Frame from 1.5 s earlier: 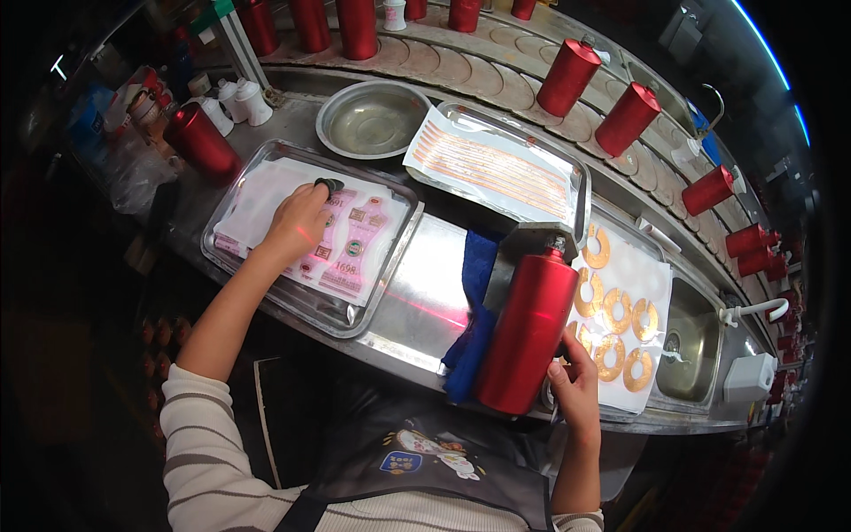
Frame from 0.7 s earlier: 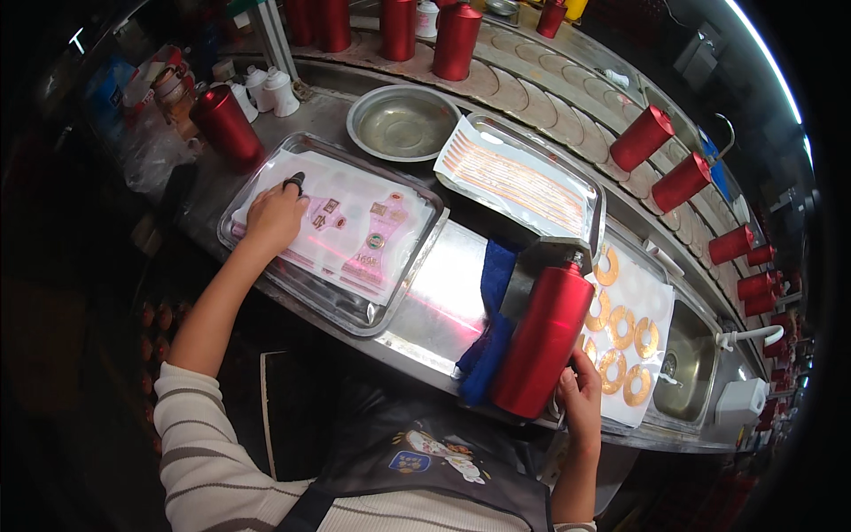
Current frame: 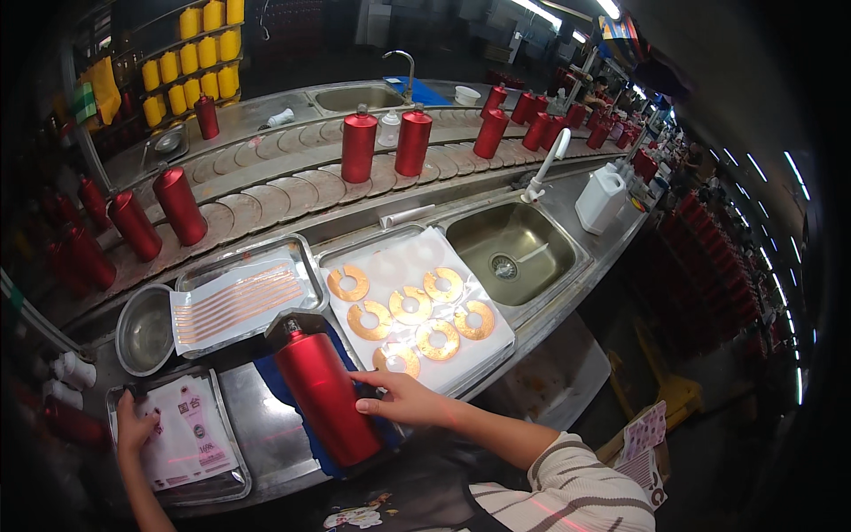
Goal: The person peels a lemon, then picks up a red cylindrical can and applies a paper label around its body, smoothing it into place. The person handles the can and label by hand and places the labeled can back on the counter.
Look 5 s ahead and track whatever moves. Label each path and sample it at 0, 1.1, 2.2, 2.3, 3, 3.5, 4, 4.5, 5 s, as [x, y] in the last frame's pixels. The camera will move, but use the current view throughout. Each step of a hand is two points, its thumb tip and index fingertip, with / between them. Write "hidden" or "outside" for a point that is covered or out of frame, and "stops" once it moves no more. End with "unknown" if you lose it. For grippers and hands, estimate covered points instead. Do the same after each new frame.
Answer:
red cylindrical bottle: [327, 396] [325, 393] [309, 393] stops
printed 1698 label decal: [154, 420] [234, 466] [311, 395] stops
left hand: [153, 420]/[137, 390] [218, 475]/[185, 447] [272, 371]/[243, 332] [314, 421]/[268, 363] [341, 440]/[290, 376] [343, 445]/[291, 381] [340, 445]/[290, 383] [340, 446]/[290, 382] [318, 438]/[280, 380]
right hand: [357, 405]/[347, 373] [383, 441]/[352, 368] [356, 438]/[324, 390] [351, 432]/[320, 379] [349, 425]/[319, 366] [342, 420]/[310, 363] [344, 421]/[315, 361] [342, 422]/[314, 359] [360, 422]/[326, 371]

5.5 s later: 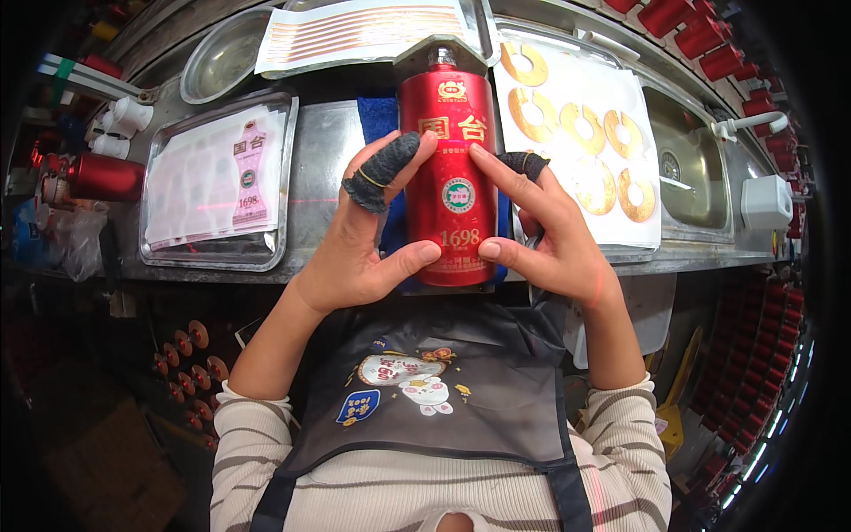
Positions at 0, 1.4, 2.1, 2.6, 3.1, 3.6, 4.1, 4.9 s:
dark blue squeegee card: hidden [505, 54] [519, 260] [521, 164] [495, 69] [465, 169] [489, 98] [514, 117]
left hand: [436, 252]/[421, 143] [449, 278]/[398, 139] [441, 266]/[397, 172] [433, 268]/[428, 215] [366, 192]/[381, 211] [363, 228]/[383, 200] [400, 170]/[397, 196] [448, 275]/[447, 238]
right hand: [481, 260]/[480, 157] [498, 77]/[478, 51] [524, 245]/[538, 231] [520, 140]/[537, 125] [476, 105]/[466, 80] [466, 200]/[450, 185] [483, 82]/[494, 62] [499, 116]/[511, 95]

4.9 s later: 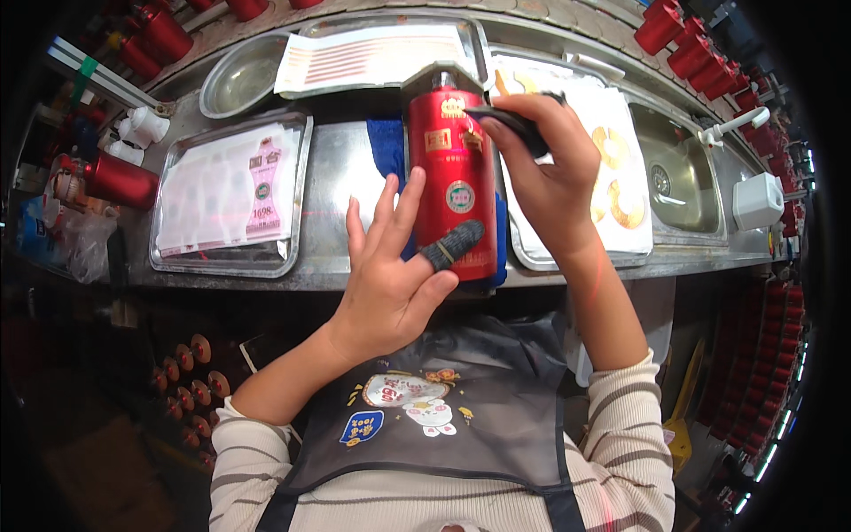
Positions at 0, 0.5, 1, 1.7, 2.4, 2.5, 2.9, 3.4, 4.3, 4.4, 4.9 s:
thin gold decal strip: hidden hidden hidden [370, 86] [358, 77] [359, 76] [318, 76] [365, 135] [458, 266] stops
dark blue squeegee card: [505, 125] [474, 296] [531, 254] [568, 252] [579, 260] [564, 298] [563, 311] [562, 332] [543, 322] [543, 320] [536, 317]
left hand: [452, 274]/[450, 242] [434, 256]/[416, 205] [415, 244]/[397, 191] [281, 89]/[264, 87] [276, 81]/[257, 68] [275, 78]/[259, 71] [288, 65]/[267, 63] [448, 28]/outside [412, 271]/[392, 245] stops
right hand: [493, 126]/[501, 106] [481, 315]/[476, 301] [540, 238]/[549, 232] [589, 201]/[573, 212] [582, 188]/[563, 210] [551, 234]/[543, 226] [463, 314]/[449, 280] [548, 258]/[549, 205] [504, 271]/[512, 276] [505, 267]/[512, 275] [499, 265]/[507, 272]

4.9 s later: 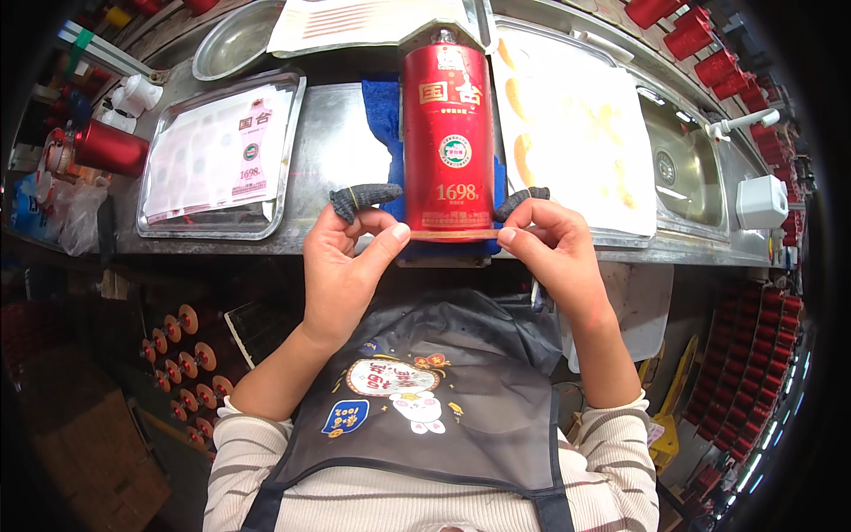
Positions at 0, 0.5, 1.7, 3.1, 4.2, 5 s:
red cylindrical bottle: [448, 140] [448, 140] [448, 140] [452, 143] [458, 143] [468, 139]
printed 1698 label decal: [453, 132] [453, 132] [453, 132] [457, 133] [476, 130] [489, 128]
thin gold decal strip: [453, 234] [451, 236] [446, 238] [462, 242] [503, 235] [508, 226]
dark blue squeegee card: [539, 294] [526, 293] [524, 294] [519, 294] hidden [530, 290]
left hand: [402, 230]/[388, 201] [405, 229]/[389, 206] [390, 220]/[383, 186] [443, 232]/[408, 163] [449, 233]/[419, 172] [438, 280]/[415, 261]
right hand: [500, 234]/[509, 242] [493, 233]/[505, 243] [492, 234]/[504, 242] [481, 231]/[506, 236] [490, 227]/[513, 231] [498, 223]/[520, 227]

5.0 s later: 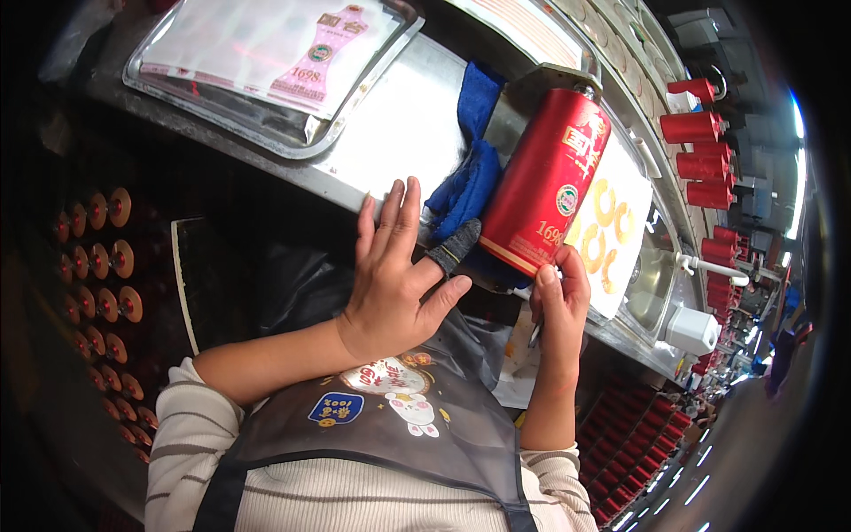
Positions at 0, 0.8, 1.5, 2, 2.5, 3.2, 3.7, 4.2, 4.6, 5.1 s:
red cylindrical bottle: [547, 180] [538, 171] [523, 169] [523, 167] [533, 168] [522, 168] [533, 169] [521, 170] [534, 170] [519, 168]
printed 1698 label decal: [570, 184] [551, 171] [504, 149] [505, 148] [518, 146] hidden hidden hidden hidden hidden
dark blue squeegee card: [537, 330] [530, 322] [544, 346] [541, 345] [530, 334] [540, 342] [540, 334] [535, 341] [536, 333] [538, 355]
left hand: [460, 288]/[433, 257] [485, 295]/[494, 270] [433, 277]/[446, 237] [439, 274]/[458, 244] [482, 276]/[520, 262] [444, 273]/[467, 241] [508, 268]/[540, 253] [437, 268]/[455, 245] [500, 282]/[520, 267] [440, 269]/[460, 228]
right hand: [539, 264]/[546, 273] [536, 260]/[530, 266] [540, 277]/[540, 286] [547, 274]/[548, 287] [537, 268]/[536, 276] [541, 274]/[541, 285] [539, 271]/[533, 278] [537, 276]/[533, 283] [534, 273]/[533, 278] [545, 284]/[542, 290]

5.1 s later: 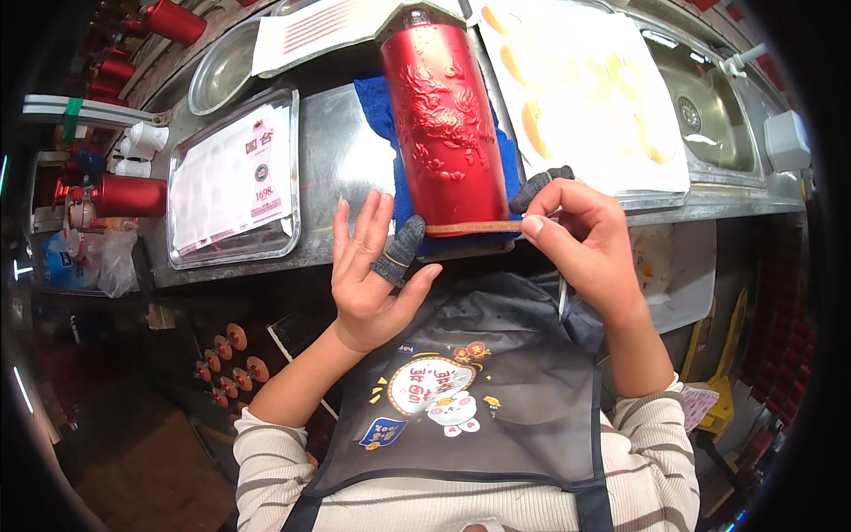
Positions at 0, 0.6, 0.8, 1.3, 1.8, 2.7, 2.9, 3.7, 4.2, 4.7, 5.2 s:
red cylindrical bottle: [445, 126] [446, 125] [445, 123] [447, 126] [448, 126] [444, 125] [440, 124] [423, 127] [433, 123] [436, 130] [440, 126]
thin gold decal strip: [472, 227] [502, 216] [491, 219] [465, 226] [476, 223] [478, 228] [479, 227] [434, 230] [473, 218] [455, 230] [478, 225]
dark blue squeegee card: [566, 298] [565, 274] [559, 273] [534, 287] [522, 288] hidden hidden [502, 287] [506, 311] [510, 333] hidden
left hand: [433, 262]/[415, 222] [434, 252]/[455, 227] [468, 242]/[476, 225] [432, 264]/[415, 218] [444, 259]/[441, 237] [431, 262]/[419, 221] [425, 258]/[427, 225] [440, 250]/[451, 222] [435, 233]/[444, 175] [461, 231]/[403, 157] [461, 221]/[418, 162]
right hand: [527, 219]/[533, 226] [527, 207]/[533, 213] [524, 207]/[529, 213] [500, 215]/[519, 210] [487, 211]/[515, 191] [447, 230]/[504, 156] [454, 229]/[501, 160] [504, 211]/[496, 173] [467, 279]/[451, 254] [509, 266]/[505, 241] [518, 270]/[516, 249]

